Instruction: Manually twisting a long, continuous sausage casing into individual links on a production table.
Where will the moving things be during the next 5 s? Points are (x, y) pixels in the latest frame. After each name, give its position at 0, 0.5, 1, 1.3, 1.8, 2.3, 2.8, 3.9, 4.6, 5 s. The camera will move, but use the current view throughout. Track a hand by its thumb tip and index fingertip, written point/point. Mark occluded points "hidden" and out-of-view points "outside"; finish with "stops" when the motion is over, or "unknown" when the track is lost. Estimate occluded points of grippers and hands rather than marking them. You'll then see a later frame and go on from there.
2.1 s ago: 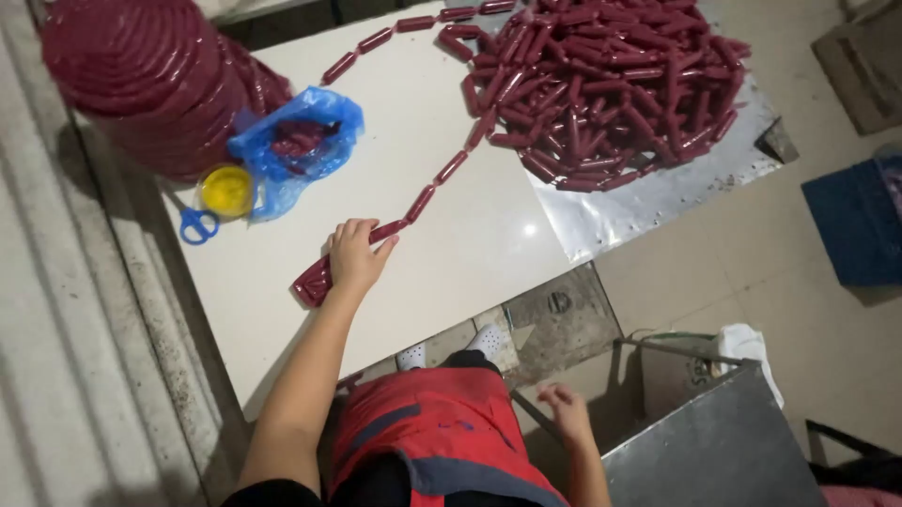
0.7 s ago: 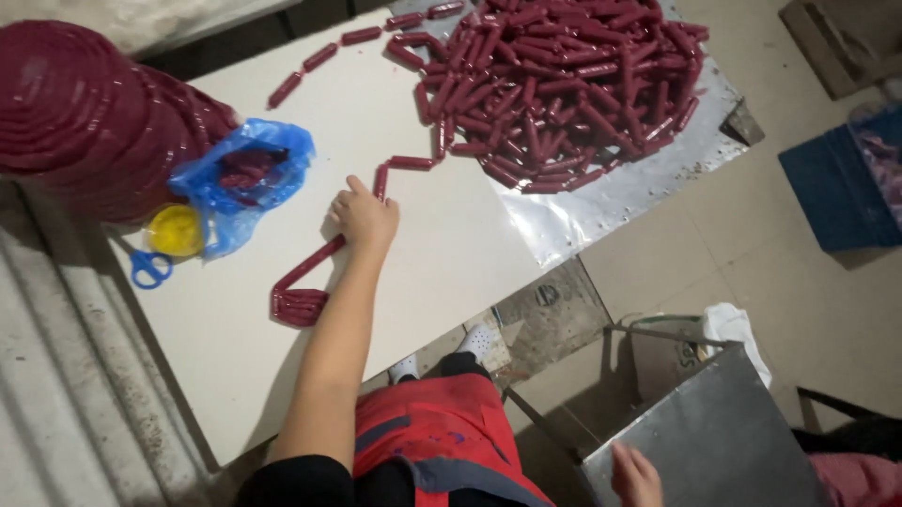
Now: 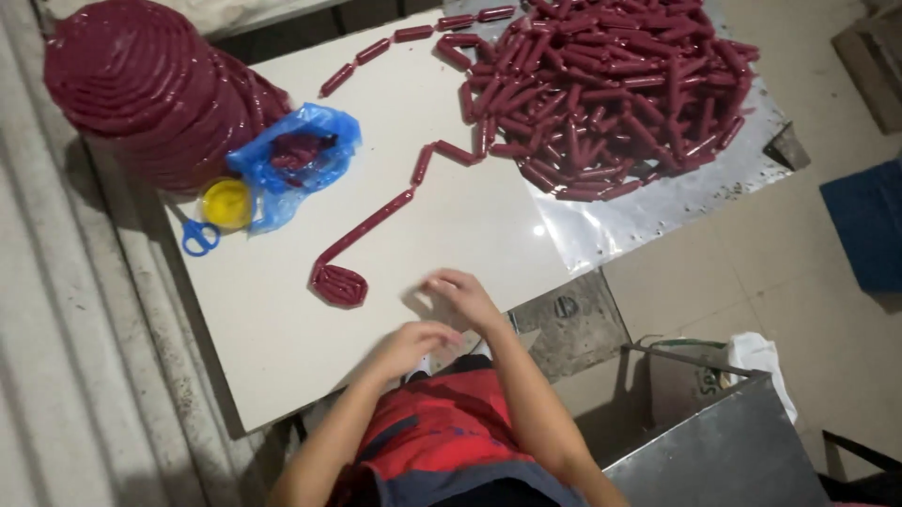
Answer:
dark red sausage casing strand: (366, 225) (368, 227) (370, 222) (370, 228) (370, 228) (370, 228) (351, 237) (354, 239) (354, 239) (360, 236)
left hand: (431, 331)/(440, 325) (417, 201)/(400, 188) (435, 221)/(416, 206) (385, 333)/(394, 335) (395, 276)/(391, 278) (371, 346)/(386, 336) (326, 313)/(291, 273) (355, 360)/(359, 334) (301, 353)/(280, 347) (384, 223)/(377, 216)
right hand: (434, 288)/(435, 294) (581, 359)/(589, 369) (509, 393)/(519, 394) (417, 272)/(407, 279) (575, 371)/(570, 370) (391, 376)/(400, 376) (400, 316)/(401, 312) (358, 304)/(351, 306) (337, 348)/(330, 351) (502, 315)/(506, 312)

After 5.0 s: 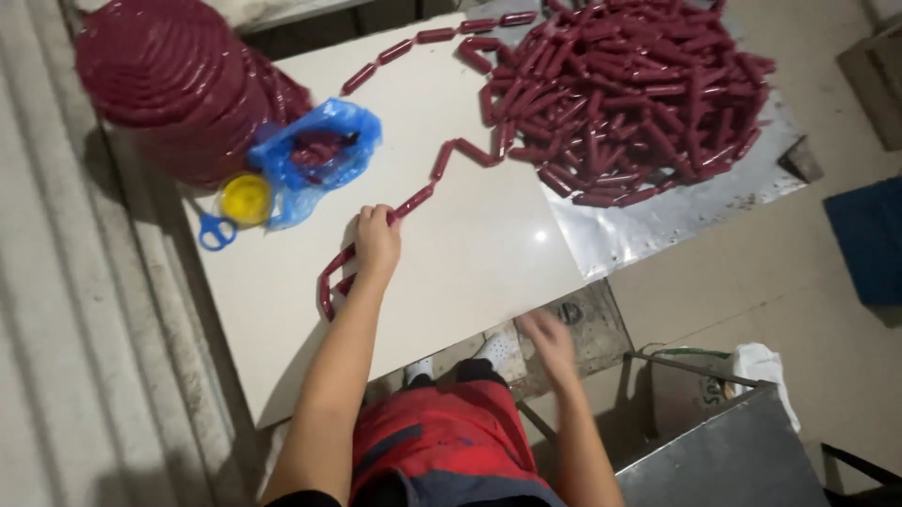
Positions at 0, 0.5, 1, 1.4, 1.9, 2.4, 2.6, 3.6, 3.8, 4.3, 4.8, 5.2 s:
dark red sausage casing strand: (375, 231) (381, 237) (380, 234) (386, 230) (390, 237) (374, 252) (369, 245) (369, 245) (369, 245) (379, 232) (377, 239) (370, 241)
left hand: (396, 220)/(390, 213) (441, 347)/(460, 351) (405, 224)/(394, 213) (405, 217)/(404, 216) (413, 225)/(408, 223) (399, 236)/(395, 234) (425, 287)/(427, 276) (444, 281)/(444, 268) (394, 350)/(397, 344) (406, 205)/(405, 200) (411, 338)/(403, 315) (377, 253)/(358, 241)
right hand: (515, 314)/(518, 312) (445, 297)/(448, 312) (511, 297)/(509, 297) (598, 447)/(620, 474) (633, 493)/outside (663, 468)/(669, 469) (476, 374)/(469, 373) (497, 357)/(498, 358) (409, 313)/(403, 314) (650, 429)/(643, 422) (424, 292)/(417, 295) (494, 301)/(491, 298)

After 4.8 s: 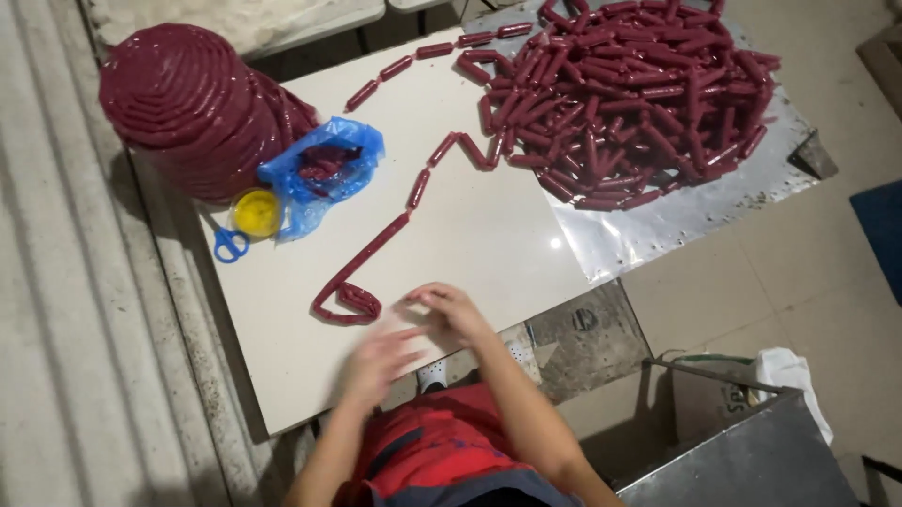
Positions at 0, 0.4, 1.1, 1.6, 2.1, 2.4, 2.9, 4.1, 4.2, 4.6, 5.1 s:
dark red sausage casing strand: (371, 249) (365, 251) (371, 252) (366, 257) (372, 269) (375, 274) (370, 282) (368, 245) (369, 245) (364, 247) (371, 239)
left hand: (404, 344)/(397, 322) (374, 262)/(356, 251) (359, 336)/(331, 329) (378, 250)/(373, 245) (387, 254)/(385, 255) (389, 257)/(389, 260) (394, 262)/(385, 262) (381, 220)/(381, 218) (393, 222)/(382, 214) (352, 333)/(337, 330) (386, 215)/(387, 208)
right hand: (417, 299)/(411, 303) (488, 308)/(486, 304) (388, 338)/(388, 337) (408, 321)/(396, 312) (584, 444)/(608, 471) (586, 492)/(608, 480) (635, 497)/outside (680, 472)/(690, 461) (621, 440)/(629, 430) (397, 332)/(391, 336) unknown

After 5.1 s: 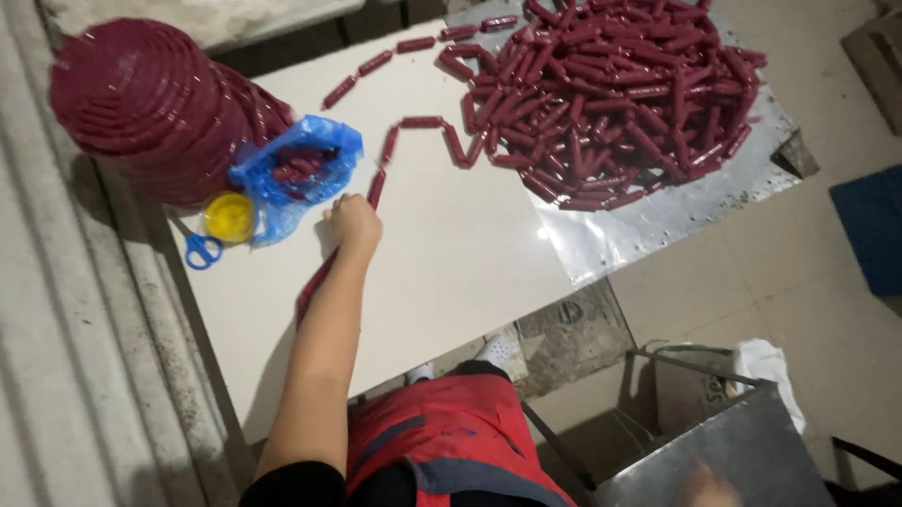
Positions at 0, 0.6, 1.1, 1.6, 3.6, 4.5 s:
dark red sausage casing strand: (345, 241) (338, 256) (343, 254) (345, 257) (351, 266) (381, 236)
left hand: (361, 215)/(362, 208) (339, 288)/(292, 276) (350, 251)/(348, 243) (358, 254)/(343, 235) (373, 249)/(366, 249) (394, 223)/(385, 217)

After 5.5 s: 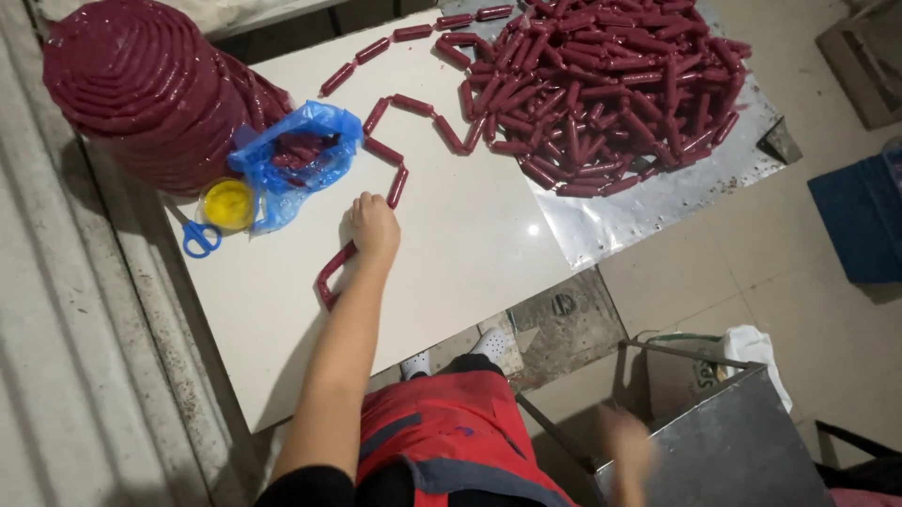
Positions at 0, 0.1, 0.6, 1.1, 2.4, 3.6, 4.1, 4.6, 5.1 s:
dark red sausage casing strand: (366, 234) (363, 240) (353, 242) (391, 205) (365, 234) stops
left hand: (390, 217)/(382, 207) (421, 250)/(400, 231) (373, 253)/(349, 244) (389, 204)/(391, 202) (402, 236)/(401, 234) (414, 273)/(415, 270) (456, 346)/(446, 345) (453, 354)/(445, 352) (462, 366)/(458, 361)
right hand: (609, 430)/(606, 424) (514, 372)/(507, 365) (448, 284)/(442, 284) (686, 384)/(685, 389) (617, 400)/(632, 427) (571, 365)/(585, 385) (483, 342)/(477, 335) (473, 347)/(453, 345) (466, 356)/(454, 350)

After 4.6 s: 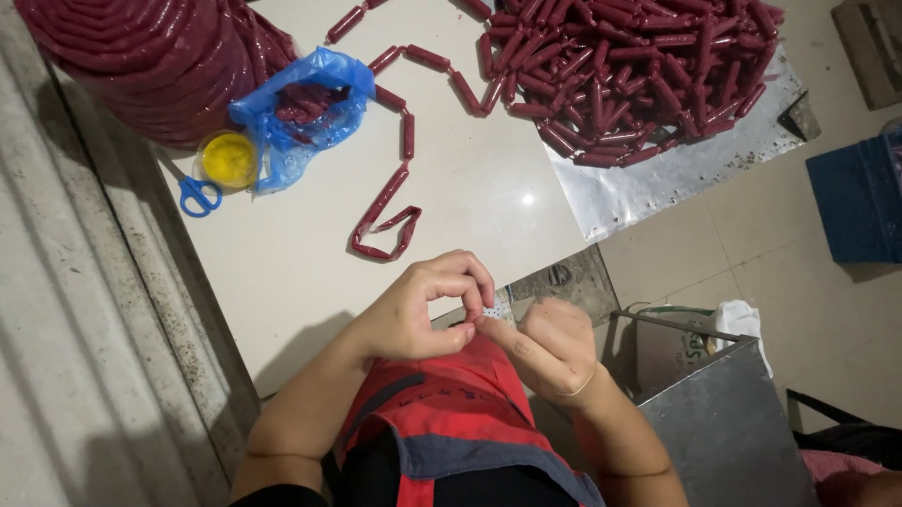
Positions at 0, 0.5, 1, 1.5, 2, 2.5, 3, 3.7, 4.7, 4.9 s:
dark red sausage casing strand: (381, 201) (381, 201) (381, 201) (381, 201) (381, 201) (381, 201) (381, 201) (353, 227) (368, 211) (365, 221)
left hand: (476, 331)/(468, 329) (488, 344)/(482, 339) (493, 355)/(485, 348) (488, 360)/(482, 354) (484, 370)/(478, 364) (476, 363)/(475, 359) (416, 236)/(418, 237) (314, 269)/(292, 257) (436, 172)/(426, 130) (454, 203)/(444, 170)
right hand: (501, 326)/(478, 323) (493, 335)/(480, 328) (503, 344)/(486, 340) (501, 351)/(488, 350) (504, 361)/(482, 356) (503, 374)/(478, 356) (566, 301)/(557, 304) (415, 185)/(395, 165) (668, 438)/(680, 425) (498, 350)/(501, 347)

